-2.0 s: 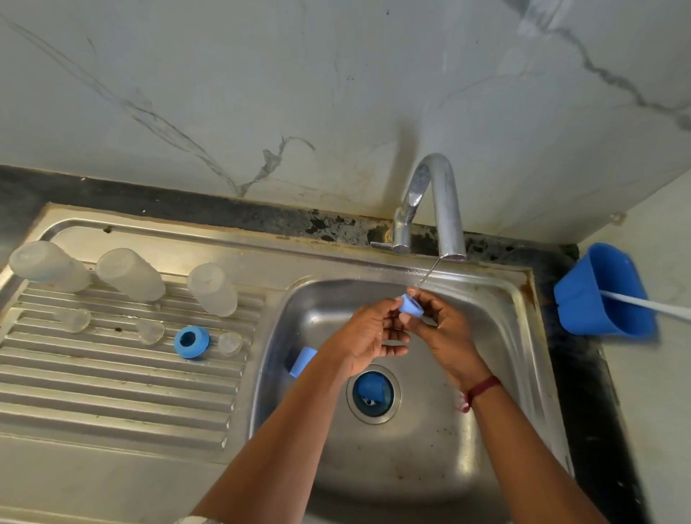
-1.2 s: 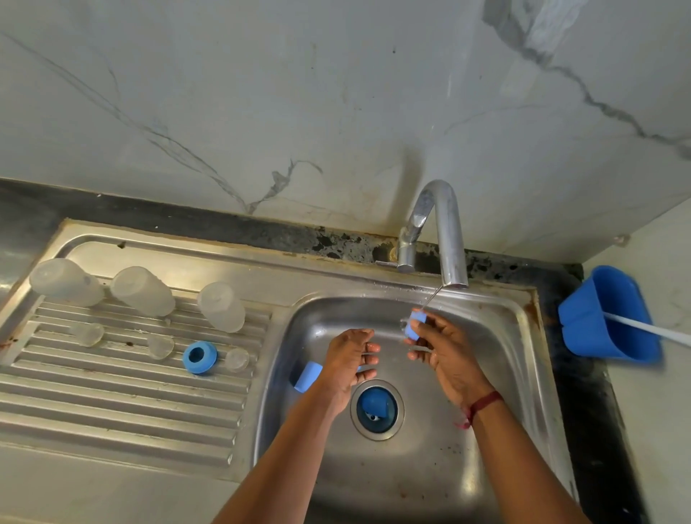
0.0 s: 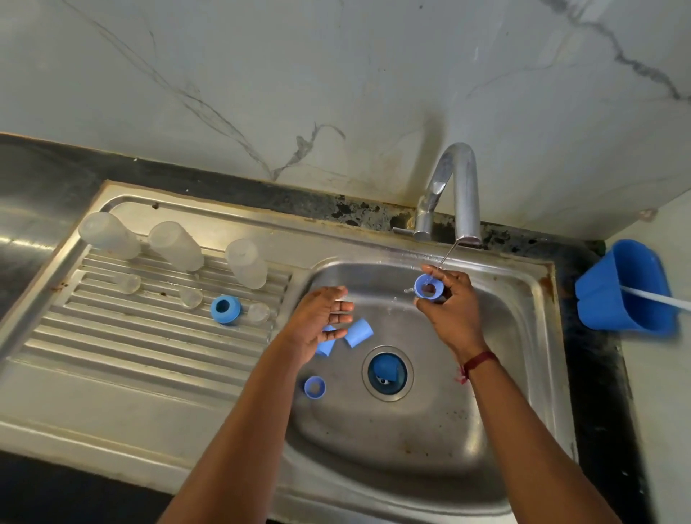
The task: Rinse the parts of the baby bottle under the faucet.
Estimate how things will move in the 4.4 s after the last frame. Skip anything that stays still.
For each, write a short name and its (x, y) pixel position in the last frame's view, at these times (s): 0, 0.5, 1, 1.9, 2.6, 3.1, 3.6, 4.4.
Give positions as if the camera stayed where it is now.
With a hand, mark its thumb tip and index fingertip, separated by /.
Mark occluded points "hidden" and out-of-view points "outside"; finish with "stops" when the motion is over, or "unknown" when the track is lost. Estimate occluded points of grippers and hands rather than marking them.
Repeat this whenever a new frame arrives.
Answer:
periwinkle blue screw ring: (429, 286) (426, 290) (432, 288) (413, 333) (376, 357) (252, 334) (153, 307) (148, 290)
left hand: (342, 291)/(349, 294) (379, 310)/(384, 311) (391, 298)/(396, 296) (380, 345)/(384, 326) (338, 362)/(339, 351) (211, 323)/(208, 327) (108, 319)/(106, 310) (95, 322)/(96, 313)
right hand: (417, 300)/(422, 266) (413, 303)/(426, 277) (440, 272)/(426, 282) (409, 341)/(415, 328) (371, 371)/(377, 349) (246, 355)/(247, 325) (141, 317)/(140, 295) (140, 290)/(143, 290)

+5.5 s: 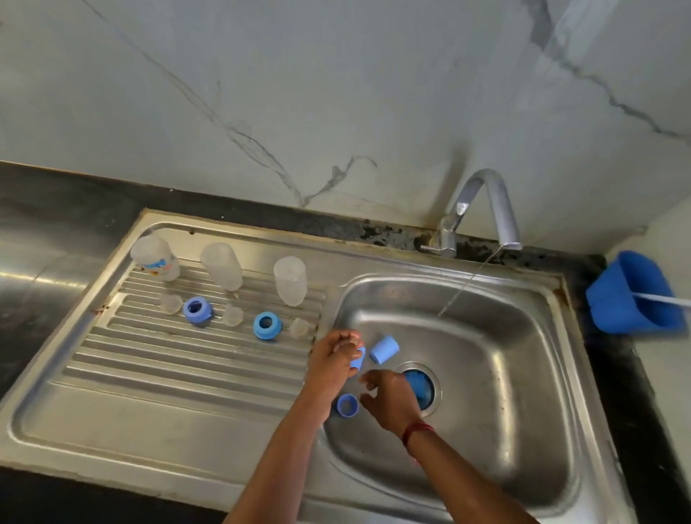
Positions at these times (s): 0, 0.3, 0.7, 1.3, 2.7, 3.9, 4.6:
periwinkle blue screw ring: (347, 405) (345, 408) (368, 388) (440, 311) (457, 309) (455, 301) (452, 302)
left hand: (361, 343)/(362, 338) (350, 346)/(357, 342) (380, 343)/(380, 338) (448, 324)/(444, 289) (423, 300)/(422, 301) (452, 300)/(454, 296) (419, 304)/(422, 309)
right hand: (364, 395)/(361, 380) (353, 413)/(341, 395) (368, 389)/(367, 377) (448, 293)/(441, 311) (469, 294)/(444, 290) (446, 307)/(456, 286) (470, 294)/(444, 293)

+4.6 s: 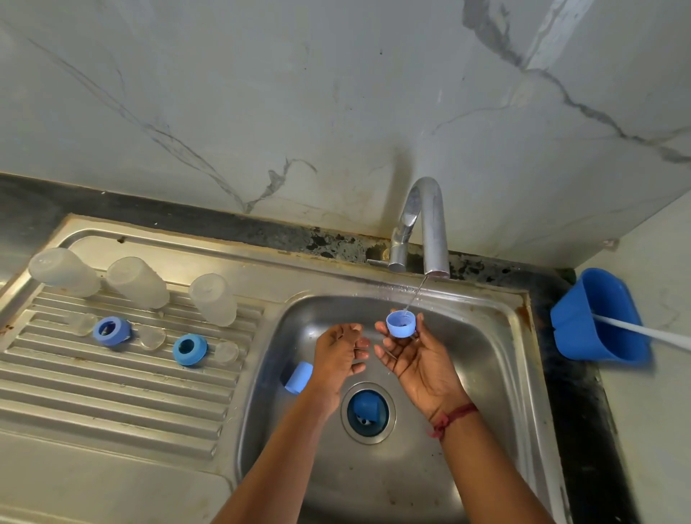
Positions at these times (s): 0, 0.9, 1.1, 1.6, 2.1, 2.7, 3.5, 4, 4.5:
periwinkle blue screw ring: (401, 323) (402, 307) (415, 310) (394, 322) (389, 381) (348, 395) (70, 346) (13, 331) (26, 323)
left hand: (360, 327)/(364, 332) (350, 318)/(354, 321) (350, 321)/(354, 323) (347, 330)/(354, 327) (338, 386)/(339, 394) (286, 411)/(291, 405) outside outside outside
right hand: (414, 317)/(387, 316) (409, 317)/(407, 297) (422, 313)/(423, 294) (399, 321)/(397, 309) (379, 394)/(386, 376) (338, 420)/(351, 393) (40, 365)/(41, 329) (16, 334)/(8, 317) (26, 332)/(19, 301)

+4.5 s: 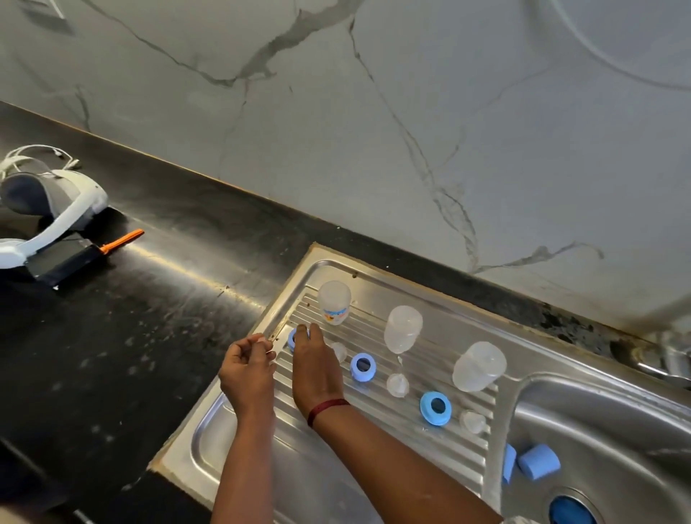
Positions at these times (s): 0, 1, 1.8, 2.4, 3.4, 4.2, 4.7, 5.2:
blue bottle cap: (509, 462) (509, 462) (509, 462) (527, 467) outside (663, 455) (679, 459) outside
left hand: (260, 341)/(262, 336) outside/(595, 513) (545, 477)/(538, 467) (552, 469)/(563, 469) (666, 475)/(639, 409) (622, 464)/(606, 423) (628, 457)/(628, 427) outside/(667, 433)
right hand: (306, 352)/(302, 321) outside (557, 516)/(534, 477) (519, 472)/(514, 453) (671, 463)/outside (644, 466)/(661, 445) (665, 456)/(670, 443) outside/(687, 472)

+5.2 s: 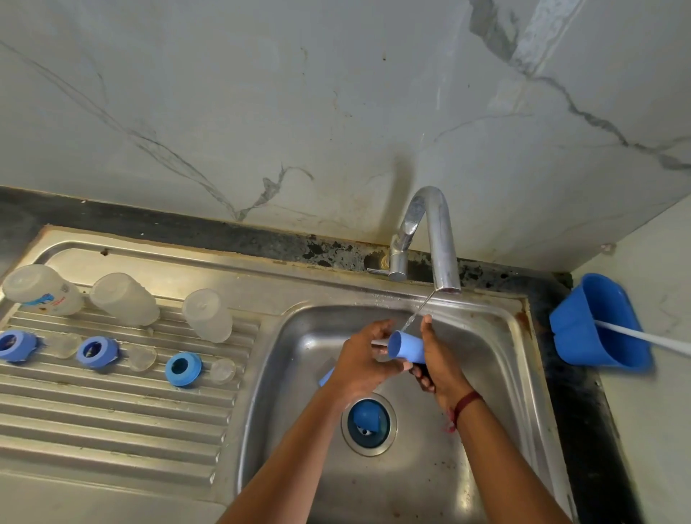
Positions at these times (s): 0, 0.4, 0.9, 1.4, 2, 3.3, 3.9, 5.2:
blue bottle cap: (406, 347) (408, 340) (400, 337) (395, 330) (408, 337) (403, 338) (405, 337) (388, 406)
left hand: (408, 365)/(394, 323) (402, 331)/(396, 342) (407, 359)/(394, 329) (392, 334)/(399, 350) (389, 353)/(397, 332) (387, 339)/(392, 321) (380, 344)/(381, 334) (337, 422)/(345, 417)
right hand: (428, 316)/(406, 351) (410, 338)/(406, 320) (402, 324)/(396, 326) (402, 335)/(400, 323) (390, 351)/(406, 320) (390, 350)/(408, 327) (394, 350)/(405, 325) (380, 423)/(397, 378)

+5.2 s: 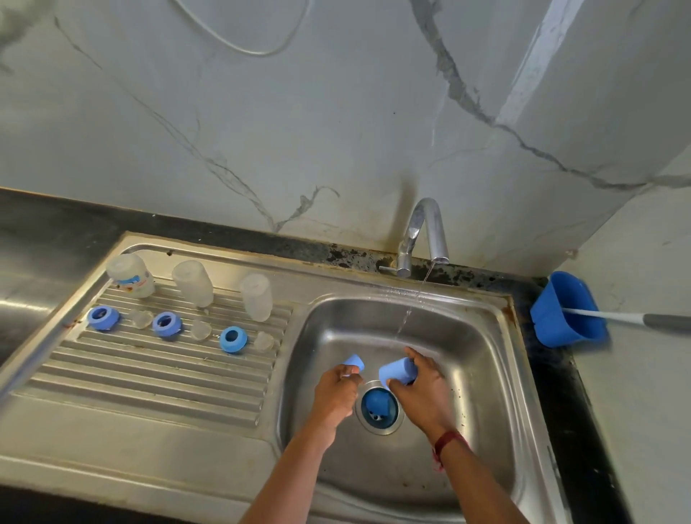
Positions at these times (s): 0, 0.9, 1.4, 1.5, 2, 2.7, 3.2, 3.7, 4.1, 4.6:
blue bottle cap: (397, 373) (238, 375) (233, 373) (233, 374) (228, 376) stops
blue bottle cap: (353, 364) (353, 364) (353, 364) (353, 364) (353, 364) (353, 364) (355, 361) (376, 360) (407, 330) (397, 326)
left hand: (358, 378)/(364, 374) (174, 361)/(179, 358) (179, 354)/(186, 350) (179, 353)/(186, 350) (277, 328)/(278, 320) (350, 371)/(355, 364) (354, 376)/(345, 364) (381, 371)/(374, 368) (384, 359)/(371, 330) (370, 340)/(368, 316)
right hand: (392, 383)/(405, 349) (234, 385)/(233, 353) (226, 382)/(229, 351) (233, 383)/(233, 351) (301, 373)/(301, 343) (383, 401)/(374, 392) (371, 385)/(368, 376) (375, 362)/(384, 360) (395, 339)/(404, 325) (389, 334)/(399, 318)

